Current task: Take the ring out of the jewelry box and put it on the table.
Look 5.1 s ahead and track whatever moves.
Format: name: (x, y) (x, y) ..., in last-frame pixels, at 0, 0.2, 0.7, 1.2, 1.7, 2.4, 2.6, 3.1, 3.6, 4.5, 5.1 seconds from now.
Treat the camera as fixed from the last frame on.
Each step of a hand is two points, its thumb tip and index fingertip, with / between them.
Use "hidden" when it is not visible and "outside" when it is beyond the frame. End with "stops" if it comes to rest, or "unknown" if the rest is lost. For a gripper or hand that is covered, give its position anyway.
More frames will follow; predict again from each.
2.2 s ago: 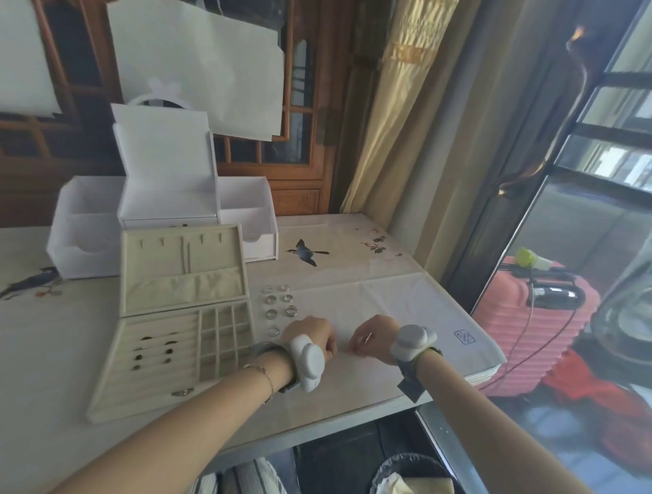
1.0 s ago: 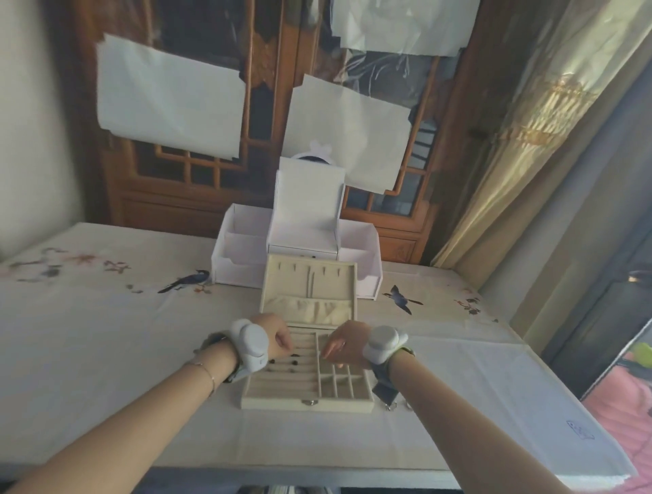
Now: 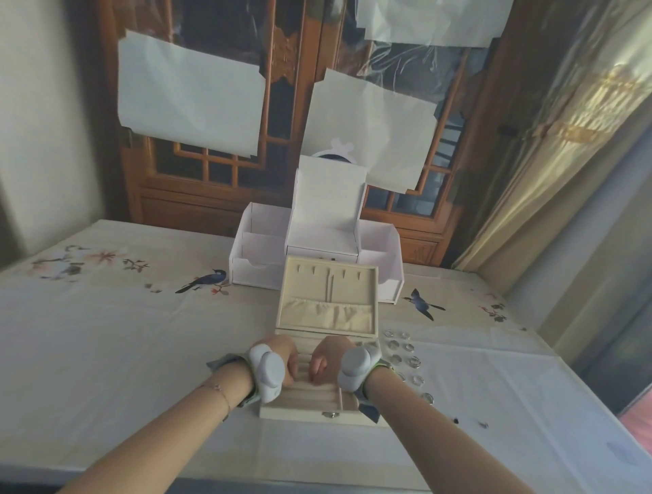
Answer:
dark green stud earring: hidden hidden hidden hidden hidden (316, 305) (329, 261) (348, 204) (356, 204) hidden hidden
left hand: (293, 374)/(297, 377) (294, 376)/(296, 378) (295, 378)/(301, 368) (292, 373)/(291, 380) (293, 374)/(294, 379) (315, 305)/(317, 304) (329, 266)/(332, 259) (341, 222)/(356, 197) (349, 222)/(364, 196) (438, 363)/(438, 366) (453, 392)/(455, 397)
right hand: (312, 380)/(314, 381) (312, 383)/(311, 379) (311, 383)/(310, 374) (316, 377)/(316, 372) (314, 372)/(314, 379) (332, 306)/(326, 300) (348, 267)/(341, 254) (387, 228)/(373, 204) (398, 226)/(382, 199) (455, 362)/(451, 358) (474, 406)/(474, 411)

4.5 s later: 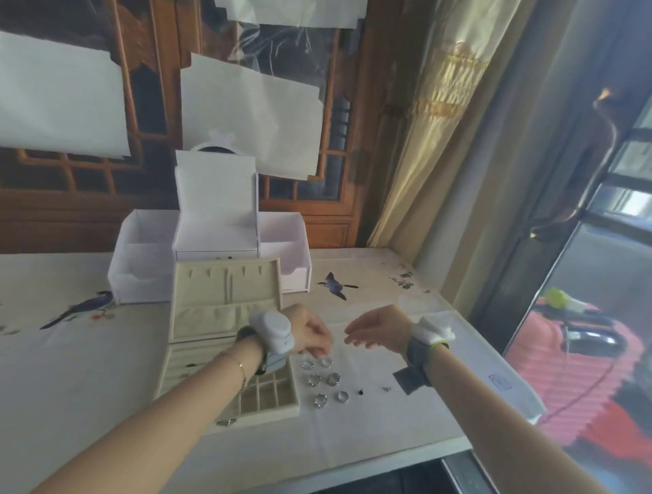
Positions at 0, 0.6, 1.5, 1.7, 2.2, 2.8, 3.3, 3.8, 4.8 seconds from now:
left hand: (332, 342)/(332, 345) (357, 366)/(361, 369) (347, 359)/(358, 365) (338, 345)/(347, 350) (286, 336)/(293, 337) (192, 366)/(197, 363) (177, 378)/(189, 374) (179, 380)/(189, 379) (182, 376)/(188, 384)
right hand: (350, 337)/(346, 334) (379, 373)/(376, 379) (384, 371)/(374, 376) (381, 356)/(371, 356) (315, 343)/(305, 344) (224, 370)/(216, 374) (219, 380)/(220, 374) (213, 380)/(220, 374) (214, 370)/(211, 380)

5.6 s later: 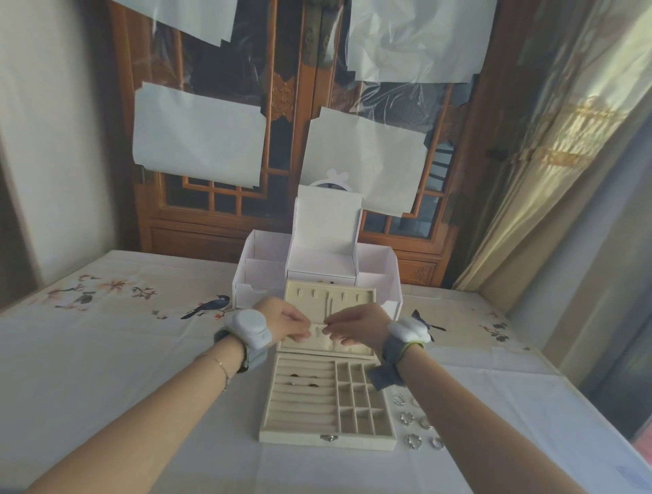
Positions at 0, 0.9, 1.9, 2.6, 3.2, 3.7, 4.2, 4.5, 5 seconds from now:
black stud earring: (309, 326) (340, 233) (418, 360) (436, 389) (450, 411) stops
black stud earring: (327, 326) (368, 235) (437, 366) (453, 394) (465, 415) stops
left hand: (311, 328)/(311, 326) (339, 245)/(345, 228) (419, 369)/(422, 364) (450, 404)/(454, 408) (438, 392)/(449, 399) (399, 376)/(402, 370) (310, 358)/(319, 356) (291, 365)/(297, 365) (286, 373)/(292, 373)
right hand: (326, 331)/(323, 323) (365, 245)/(364, 228) (438, 370)/(436, 364) (465, 414)/(462, 414) (469, 411)/(459, 408) (431, 377)/(420, 376) (344, 362)/(333, 370) (321, 378)/(317, 379) (316, 387)/(315, 390)

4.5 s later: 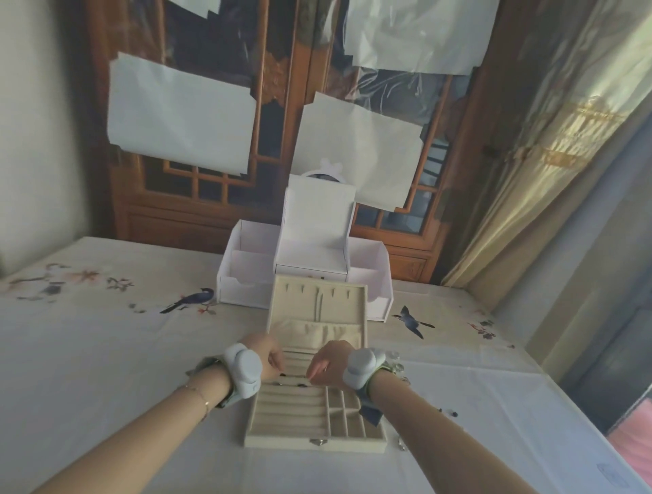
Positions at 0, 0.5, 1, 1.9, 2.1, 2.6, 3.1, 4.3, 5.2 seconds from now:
silver ring: hidden hidden hidden (293, 304) (305, 269) (319, 242) (320, 239) hidden hidden
black ring: (302, 385) hidden hidden (310, 306) (320, 270) (328, 244) (338, 241) (449, 385) (447, 395)
left hand: (279, 364)/(285, 364) (274, 373)/(279, 372) (277, 375)/(280, 381) (292, 306)/(291, 303) (300, 269)/(300, 268) (316, 240)/(316, 236) (318, 238)/(318, 232) (423, 381)/(418, 379) (428, 386)/(431, 391)
right hand: (310, 378)/(306, 379) (304, 386)/(303, 389) (311, 383)/(320, 388) (313, 307)/(314, 307) (321, 272)/(323, 272) (327, 245)/(330, 245) (337, 242)/(340, 243) (446, 387)/(449, 389) (445, 390)/(441, 391)

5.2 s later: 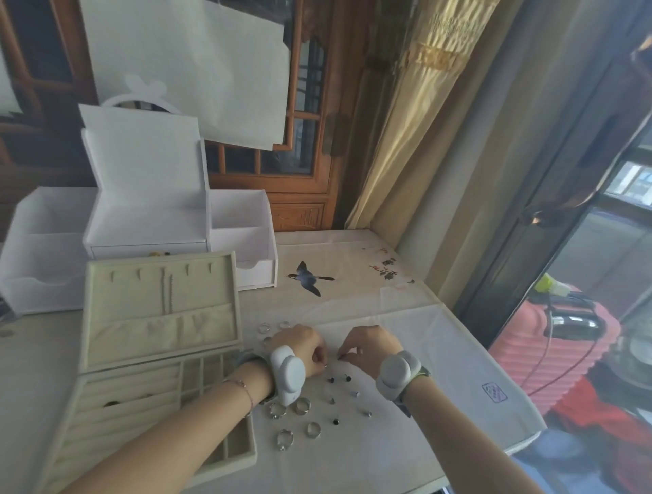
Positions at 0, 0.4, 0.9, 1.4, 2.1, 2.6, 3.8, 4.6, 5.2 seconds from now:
dark open ring: (111, 403) (111, 403) (111, 403) (111, 403) (111, 403) hidden (95, 358) outside outside
small silver ring: (143, 396) (143, 396) (143, 396) (143, 396) hidden hidden (123, 349) (10, 208) (37, 207)
left hand: (318, 355)/(324, 358) (308, 349)/(319, 353) (252, 345)/(261, 345) (111, 371)/(128, 367) (103, 403)/(115, 392) (111, 392)/(125, 383) (92, 357)/(100, 351) outside (21, 210)/(31, 200)
right hand: (340, 352)/(338, 352) (348, 348)/(336, 345) (281, 330)/(273, 329) (160, 371)/(159, 368) (150, 388)/(155, 388) (165, 383)/(165, 390) (133, 340)/(130, 342) (38, 205)/(34, 204) (67, 201)/(63, 201)

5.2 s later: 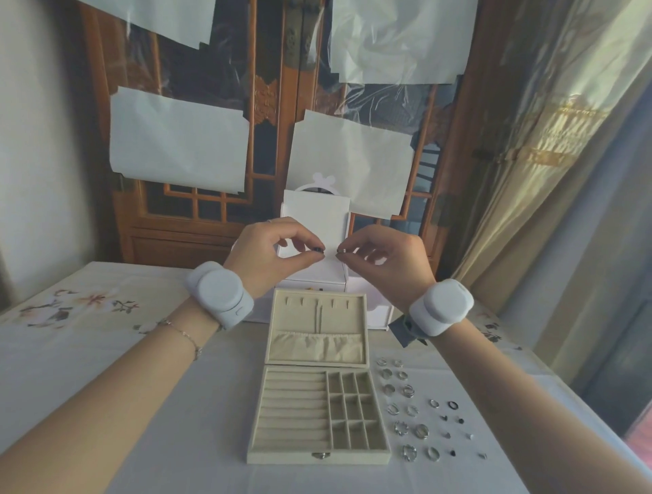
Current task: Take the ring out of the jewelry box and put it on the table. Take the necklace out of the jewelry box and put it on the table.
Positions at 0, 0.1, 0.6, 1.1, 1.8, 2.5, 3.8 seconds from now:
dark open ring: (320, 251) (321, 255) (368, 317) hidden hidden (426, 384) (426, 384)
small silver ring: (339, 252) (344, 256) (395, 319) hidden hidden (441, 385) (441, 385)
left hand: (320, 252)/(323, 248) (322, 257)/(324, 254) (365, 319)/(364, 319) (415, 367)/(416, 367) (426, 380)/(429, 383) (396, 347)/(400, 351) (278, 317)/(277, 322)
right hand: (342, 250)/(340, 249) (346, 255)/(345, 254) (396, 318)/(393, 321) (439, 373)/(435, 375) (445, 389)/(442, 391) (424, 345)/(419, 345) (329, 312)/(328, 316)

